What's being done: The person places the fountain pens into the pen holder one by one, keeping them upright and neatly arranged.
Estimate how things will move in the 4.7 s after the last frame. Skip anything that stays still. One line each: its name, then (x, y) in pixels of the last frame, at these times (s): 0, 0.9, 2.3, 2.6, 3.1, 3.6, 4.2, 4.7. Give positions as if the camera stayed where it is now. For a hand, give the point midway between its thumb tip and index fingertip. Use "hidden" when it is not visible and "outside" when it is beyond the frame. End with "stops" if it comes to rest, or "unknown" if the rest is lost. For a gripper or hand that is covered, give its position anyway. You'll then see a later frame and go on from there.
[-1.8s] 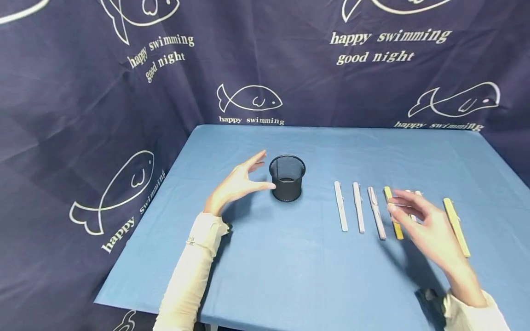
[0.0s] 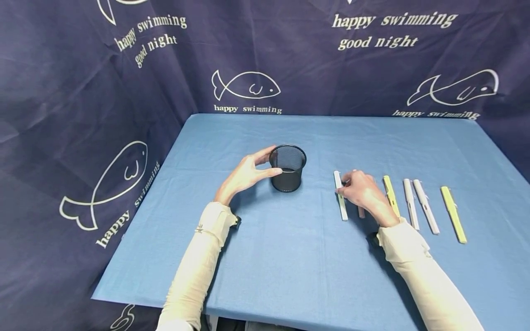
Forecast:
white fountain pen: (341, 196) (335, 186) (308, 140) (305, 144) (302, 149) (289, 164) stops
right hand: (346, 188) (342, 178) (316, 134) (312, 138) (311, 143) (311, 143) (318, 142) (351, 141)

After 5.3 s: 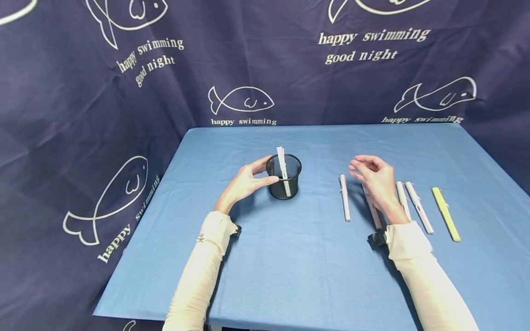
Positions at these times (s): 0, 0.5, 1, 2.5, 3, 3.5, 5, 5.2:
pale pink fountain pen: (344, 198) (344, 198) (344, 198) (343, 196) (343, 197) (344, 197) (335, 182) (330, 176)
right hand: (359, 159) (361, 169) (357, 181) (347, 187) (347, 188) (348, 189) (341, 171) (336, 164)

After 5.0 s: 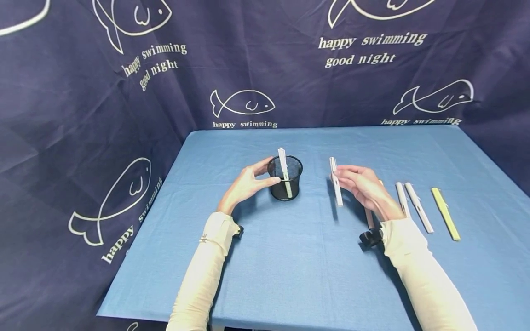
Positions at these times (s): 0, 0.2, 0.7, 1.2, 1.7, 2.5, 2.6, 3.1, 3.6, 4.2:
pale pink fountain pen: (336, 181) (331, 175) (315, 163) (305, 154) (299, 148) (297, 157) (296, 158) (287, 171) stops
right hand: (341, 171) (336, 165) (322, 151) (315, 143) (311, 138) (306, 148) (305, 149) (306, 150) (323, 148) (369, 150)

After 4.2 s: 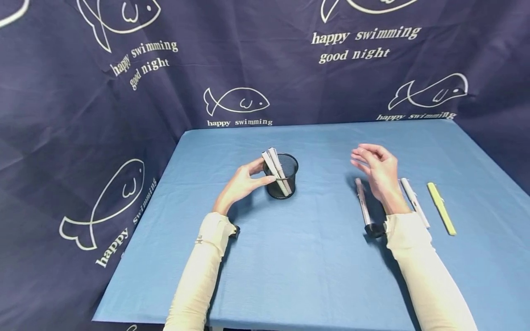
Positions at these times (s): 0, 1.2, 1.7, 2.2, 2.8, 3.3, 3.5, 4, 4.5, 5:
pale pink fountain pen: (364, 202) (364, 202) (363, 201) (363, 202) (365, 202) (367, 202) (368, 202) (364, 197) (354, 180) (347, 173)
right hand: (364, 147) (371, 176) (368, 181) (365, 185) (367, 188) (365, 191) (364, 192) (362, 184) (361, 168) (356, 160)

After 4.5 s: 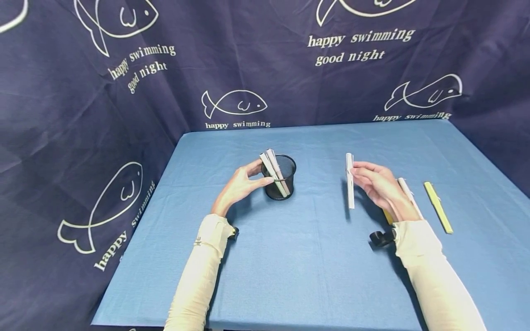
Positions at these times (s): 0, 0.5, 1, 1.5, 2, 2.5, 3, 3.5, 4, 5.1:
pale pink fountain pen: (350, 180) (344, 174) (328, 162) (310, 150) (301, 147) (292, 154) (290, 160) (289, 162) (280, 170) (280, 170)
right hand: (358, 168) (352, 160) (338, 148) (322, 137) (313, 135) (301, 143) (297, 149) (297, 151) (298, 151) (365, 156)

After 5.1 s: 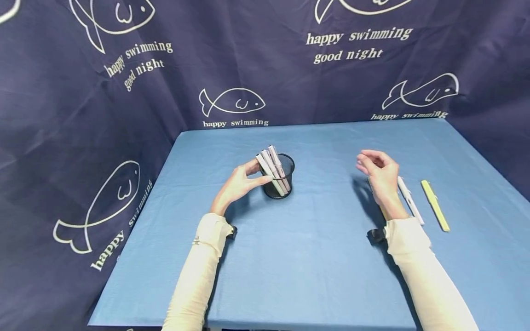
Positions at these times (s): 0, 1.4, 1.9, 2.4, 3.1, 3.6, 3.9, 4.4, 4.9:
right hand: (365, 154) (381, 175) (380, 179) (379, 184) (377, 188) (377, 190) (377, 191) (378, 190) (379, 183)

